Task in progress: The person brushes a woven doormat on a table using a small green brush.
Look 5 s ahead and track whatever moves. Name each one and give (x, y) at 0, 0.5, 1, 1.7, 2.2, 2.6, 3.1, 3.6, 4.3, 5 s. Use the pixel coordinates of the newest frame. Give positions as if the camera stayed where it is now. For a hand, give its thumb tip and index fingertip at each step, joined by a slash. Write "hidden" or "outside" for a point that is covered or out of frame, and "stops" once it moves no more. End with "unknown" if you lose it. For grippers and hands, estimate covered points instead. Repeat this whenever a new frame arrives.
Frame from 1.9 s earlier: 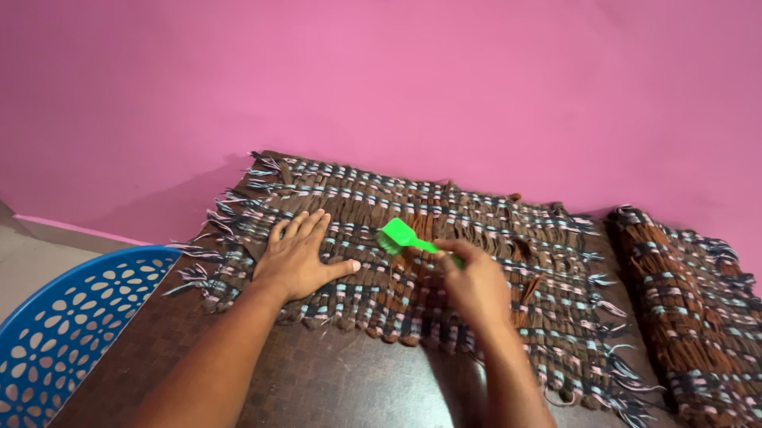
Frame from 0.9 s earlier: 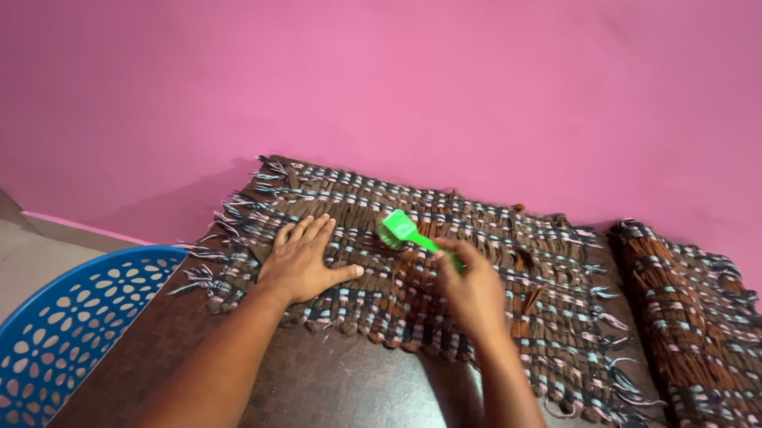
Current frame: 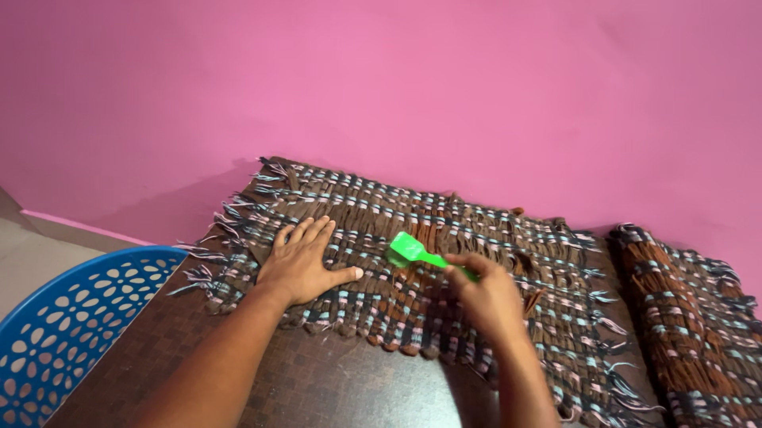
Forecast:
small green brush: (425, 256) (408, 254) (436, 246) (431, 250) (450, 259) (432, 254) (473, 261) stops
left hand: (360, 275)/(327, 220) (360, 274)/(327, 220) (361, 276)/(327, 220) (361, 273)/(341, 220) (414, 285)/(390, 233) stops
right hand: (452, 271)/(449, 266) (431, 268)/(433, 258) (463, 261)/(460, 254) (458, 265)/(455, 259) (477, 268)/(476, 259) (457, 267)/(453, 259) (496, 281)/(497, 271) stops

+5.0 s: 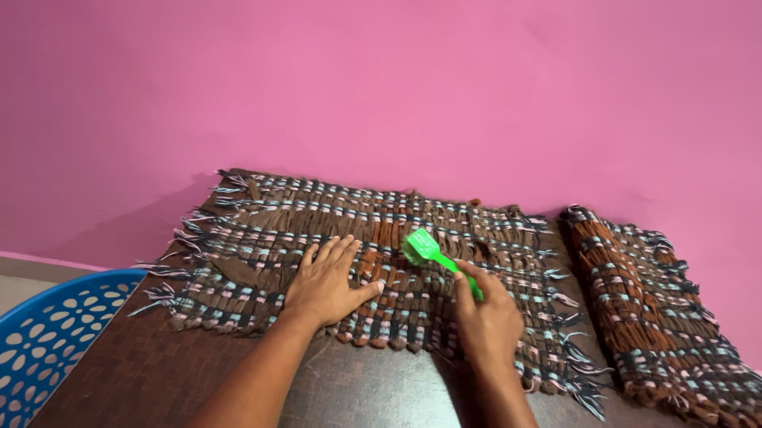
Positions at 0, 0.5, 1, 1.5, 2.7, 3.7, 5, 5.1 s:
small green brush: (439, 257) (442, 265) (423, 272) (402, 270) (410, 269) (455, 268) stops
right hand: (459, 279)/(460, 269) (463, 280)/(464, 269) (443, 287)/(445, 275) (423, 288)/(424, 275) (431, 292)/(431, 275) (474, 286)/(477, 274) (469, 281)/(472, 267) (473, 286)/(475, 272)

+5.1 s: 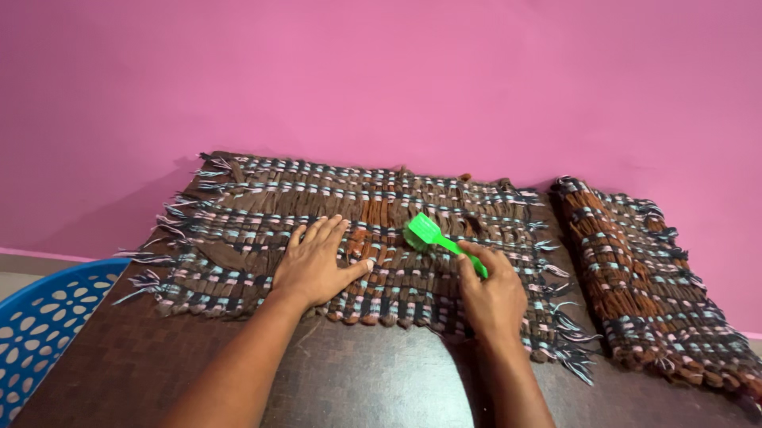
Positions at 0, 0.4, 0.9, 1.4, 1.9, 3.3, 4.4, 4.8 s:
small green brush: (441, 239) (398, 246) (408, 245) (430, 237) (457, 237) (454, 239) (458, 248) (417, 246)
right hand: (462, 259)/(463, 246) (421, 267)/(419, 250) (430, 263)/(430, 249) (451, 258)/(451, 241) (476, 255)/(477, 243) (477, 255)/(477, 245) (477, 257)/(482, 251) (434, 259)/(438, 250)

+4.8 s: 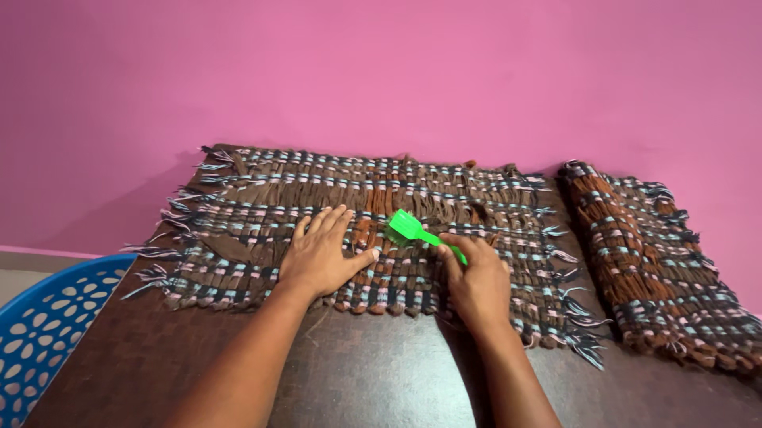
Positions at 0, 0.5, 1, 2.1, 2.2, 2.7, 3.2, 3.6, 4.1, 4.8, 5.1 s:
small green brush: (423, 234) (444, 225) (459, 234) (430, 237) (430, 237) (472, 231) (489, 238) (461, 242) (466, 240) (468, 244) (527, 241)
left hand: (376, 253)/(345, 209) (376, 254)/(346, 210) (371, 253)/(340, 209) (374, 260)/(374, 217) (394, 253)/(397, 210) (421, 259)/(396, 219) (420, 264)/(403, 222) stops
right hand: (440, 247)/(444, 238) (464, 239)/(468, 232) (480, 243)/(483, 238) (449, 250)/(453, 240) (448, 248)/(451, 240) (495, 242)/(498, 236) (511, 253)/(512, 245) (481, 258)/(483, 247) (487, 260)/(489, 248) (488, 261)/(490, 249) (544, 255)/(551, 250)

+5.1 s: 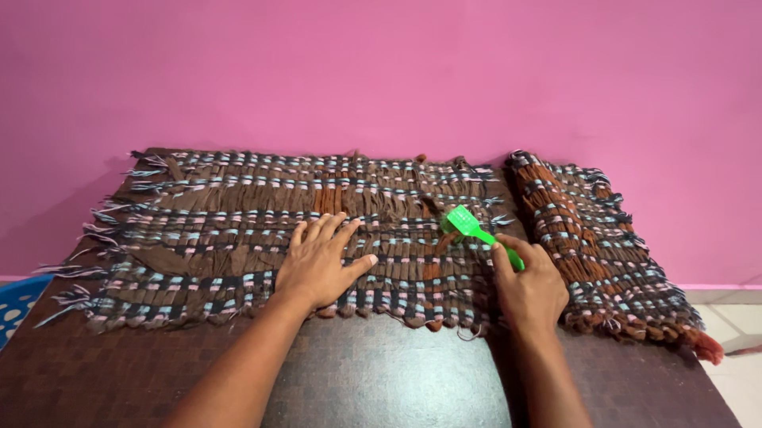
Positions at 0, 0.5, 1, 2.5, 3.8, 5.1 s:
small green brush: (479, 232) (465, 239) (447, 238) (456, 238) (546, 250) (536, 243)
left hand: (374, 259)/(355, 221) (375, 261)/(355, 221) (374, 259)/(355, 221) (405, 257)/(376, 213) (402, 255)/(369, 212) (400, 253)/(369, 213)
right hand: (495, 244)/(501, 239) (482, 251)/(488, 241) (465, 255)/(468, 244) (475, 256)/(477, 246) (551, 263)/(560, 256) (545, 260)/(553, 254)

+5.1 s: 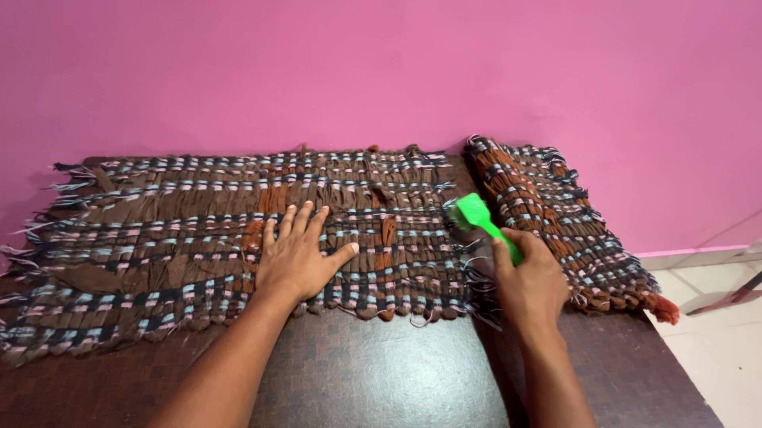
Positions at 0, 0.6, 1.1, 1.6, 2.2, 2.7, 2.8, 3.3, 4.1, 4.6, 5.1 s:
small green brush: (488, 225) (481, 224) (495, 233) (461, 238) (442, 237) (421, 239) (429, 240) (421, 237) (413, 241) (405, 242) (429, 231)
right hand: (497, 241)/(505, 234) (495, 237)/(503, 231) (503, 247)/(513, 242) (476, 251)/(486, 247) (459, 247)/(468, 240) (438, 254)/(446, 247) (444, 252)/(454, 243) (437, 250)/(446, 241) (427, 253)/(437, 248) (420, 256)/(429, 253) (443, 245)/(453, 241)

